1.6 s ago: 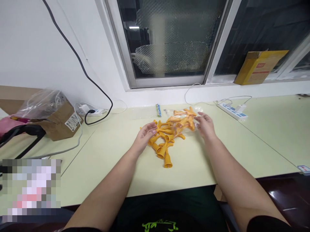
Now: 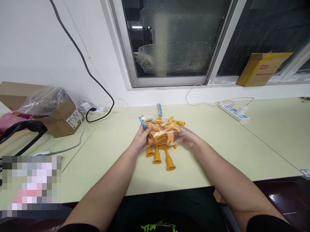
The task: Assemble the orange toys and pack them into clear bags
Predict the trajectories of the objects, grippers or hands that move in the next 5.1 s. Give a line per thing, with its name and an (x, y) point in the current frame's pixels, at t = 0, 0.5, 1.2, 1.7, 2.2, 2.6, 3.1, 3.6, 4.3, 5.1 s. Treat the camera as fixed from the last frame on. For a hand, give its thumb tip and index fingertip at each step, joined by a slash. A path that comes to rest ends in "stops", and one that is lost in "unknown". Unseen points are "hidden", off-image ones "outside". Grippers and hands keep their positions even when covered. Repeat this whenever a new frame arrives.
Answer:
clear plastic bag with colorful header: (162, 132) (161, 131) (160, 131) (163, 132) (162, 131) (161, 129) (151, 125) (145, 122) (149, 124) (156, 128)
bunch of orange corkscrew toys: (163, 133) (163, 132) (163, 132) (164, 133) (165, 132) (171, 130) (188, 122) (188, 129) (183, 132) (181, 132)
orange corkscrew toy with cap: hidden hidden hidden hidden hidden hidden (152, 133) (145, 129) (148, 130) (156, 136)
left hand: (152, 126)/(151, 120) (150, 124)/(149, 118) (150, 124)/(148, 118) (153, 126)/(151, 120) (152, 125)/(149, 119) (150, 123)/(147, 118) (140, 120)/(138, 116) (132, 119)/(130, 116) (135, 119)/(133, 115) (139, 122)/(139, 115)
right hand: (172, 127)/(169, 129) (171, 127)/(167, 129) (176, 123)/(174, 125) (170, 137)/(165, 127) unknown

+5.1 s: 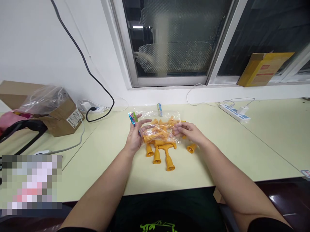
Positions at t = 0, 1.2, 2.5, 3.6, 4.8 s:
clear plastic bag with colorful header: (156, 128) (163, 126) (152, 120) (162, 122) (163, 118)
orange corkscrew toy with cap: (156, 135) (169, 126) (176, 133) stops
left hand: (139, 122)/(139, 114) (151, 126)/(144, 119) (139, 122)/(137, 119) (148, 125)/(148, 121) (153, 133)/(146, 114)
right hand: (176, 130)/(174, 128) (180, 124)/(179, 121) (183, 128)/(182, 126) (180, 125)/(179, 129) (187, 122)/(188, 124)

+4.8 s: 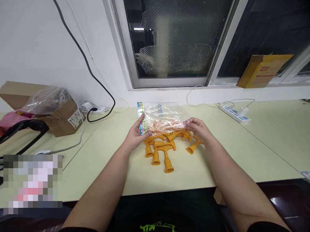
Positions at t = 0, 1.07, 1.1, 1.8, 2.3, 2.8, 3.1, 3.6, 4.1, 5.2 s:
clear plastic bag with colorful header: (163, 119) (166, 133) (166, 133) (169, 167) (157, 150) (142, 109) (148, 111) (147, 111) stops
orange T-handle corkscrew: hidden hidden hidden hidden hidden (198, 141) (198, 141) (198, 141) (198, 141) (199, 154)
orange bell-shaped cap: (191, 149) (191, 149) (191, 149) (191, 149) (191, 149) (191, 149) (191, 149) (191, 149) (191, 149) (186, 154)
left hand: (153, 134)/(146, 115) (153, 132)/(148, 117) (153, 132)/(147, 117) (144, 124)/(147, 122) (151, 131)/(151, 130) (137, 113)/(138, 110) (142, 110)/(142, 111) (143, 113)/(137, 113) (140, 116)/(137, 115) (149, 131)/(150, 130)
right hand: (187, 123)/(188, 125) (183, 127)/(186, 127) (184, 127)/(187, 126) (184, 140)/(181, 128) (185, 126)/(183, 117) (192, 119)/(192, 117) (192, 119)/(192, 117) (191, 120)/(192, 119) (194, 129)/(195, 131) (196, 154)/(193, 152)

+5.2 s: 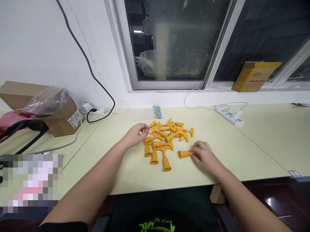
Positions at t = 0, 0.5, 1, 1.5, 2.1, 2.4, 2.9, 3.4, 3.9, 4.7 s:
orange T-handle corkscrew: (196, 154) (166, 131) (154, 130) (153, 130) (155, 131) (152, 132) (154, 129) (155, 132) (151, 128) (147, 126)
orange bell-shaped cap: (184, 154) (175, 126) (168, 131) (167, 131) (167, 131) (167, 132) (169, 130) (170, 133) (167, 128) (150, 138)
left hand: (148, 131)/(149, 131) (165, 143)/(165, 132) (156, 133)/(155, 128) (156, 133)/(155, 126) (155, 129)/(152, 125) (152, 128)/(150, 125) (156, 133)/(154, 125) (157, 135)/(156, 131) (153, 130)/(150, 126) (145, 123)/(141, 126)
right hand: (193, 154)/(189, 152) (167, 131)/(167, 131) (173, 128)/(173, 129) (170, 133)/(171, 129) (170, 134)/(171, 129) (169, 135)/(171, 132) (170, 132)/(172, 129) (172, 127)/(170, 130) (173, 129)/(174, 126) (174, 128)/(176, 129)

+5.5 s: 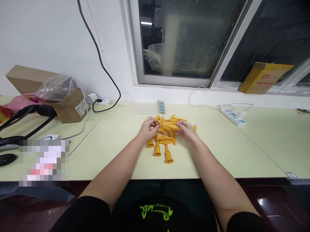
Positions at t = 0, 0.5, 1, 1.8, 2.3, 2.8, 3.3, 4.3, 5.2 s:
orange T-handle corkscrew: (159, 123) (157, 122) (152, 122) (113, 120) (111, 122) (115, 120) (115, 123) stops
orange bell-shaped cap: (173, 127) (170, 125) (169, 130) (213, 123) (215, 125) (218, 128) stops
orange T-handle corkscrew: (195, 128) (195, 128) (195, 128) (195, 128) (195, 128) (192, 128) (193, 129) (167, 127) (158, 123)
orange bell-shaped cap: hidden hidden hidden (183, 126) (183, 126) (185, 126) (195, 118) (182, 126) (180, 128)
left hand: (161, 126)/(160, 123) (157, 121)/(158, 118) (154, 118)/(151, 122) (119, 122)/(114, 120) (115, 126)/(109, 121) (122, 123)/(117, 119) (147, 121)/(148, 118) (164, 130)/(165, 132) (155, 121)/(155, 123)
right hand: (177, 124)/(177, 125) (174, 129)/(175, 128) (173, 130)/(172, 127) (209, 125)/(214, 121) (209, 123)/(211, 120) (191, 129)/(188, 126) (191, 123)/(193, 121) (177, 127)/(179, 128) (176, 129)/(179, 127)

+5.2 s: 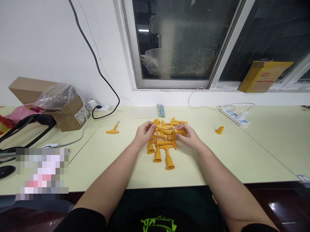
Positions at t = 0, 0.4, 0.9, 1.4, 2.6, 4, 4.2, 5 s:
orange T-handle corkscrew: (157, 128) (127, 120) (125, 125) hidden (122, 127) (122, 127) (122, 127) hidden
orange bell-shaped cap: (181, 131) (202, 127) (206, 129) (211, 131) (211, 131) (211, 131) (211, 131) hidden
orange T-handle corkscrew: hidden (187, 136) (187, 136) (179, 135) (138, 121) (131, 128) stops
orange bell-shaped cap: hidden (172, 137) (172, 137) (172, 136) (187, 124) (202, 131) (202, 131) hidden
orange T-handle corkscrew: hidden hidden hidden hidden (173, 124) (169, 125) (166, 131) (122, 123)
orange bell-shaped cap: hidden hidden hidden hidden hidden (183, 125) (177, 132) (196, 124)
left hand: (155, 126)/(155, 127) (130, 119)/(128, 118) (125, 130)/(127, 126) (135, 124)/(137, 121) (139, 119)/(136, 117) (160, 134)/(164, 126) (164, 136)/(168, 132) (124, 120)/(121, 120)
right hand: (177, 133)/(180, 130) (201, 127)/(204, 123) (198, 125)/(200, 122) (174, 138)/(170, 133) (187, 127)/(186, 121) (182, 123)/(184, 125) (177, 125)/(180, 131) (194, 126)/(194, 123)

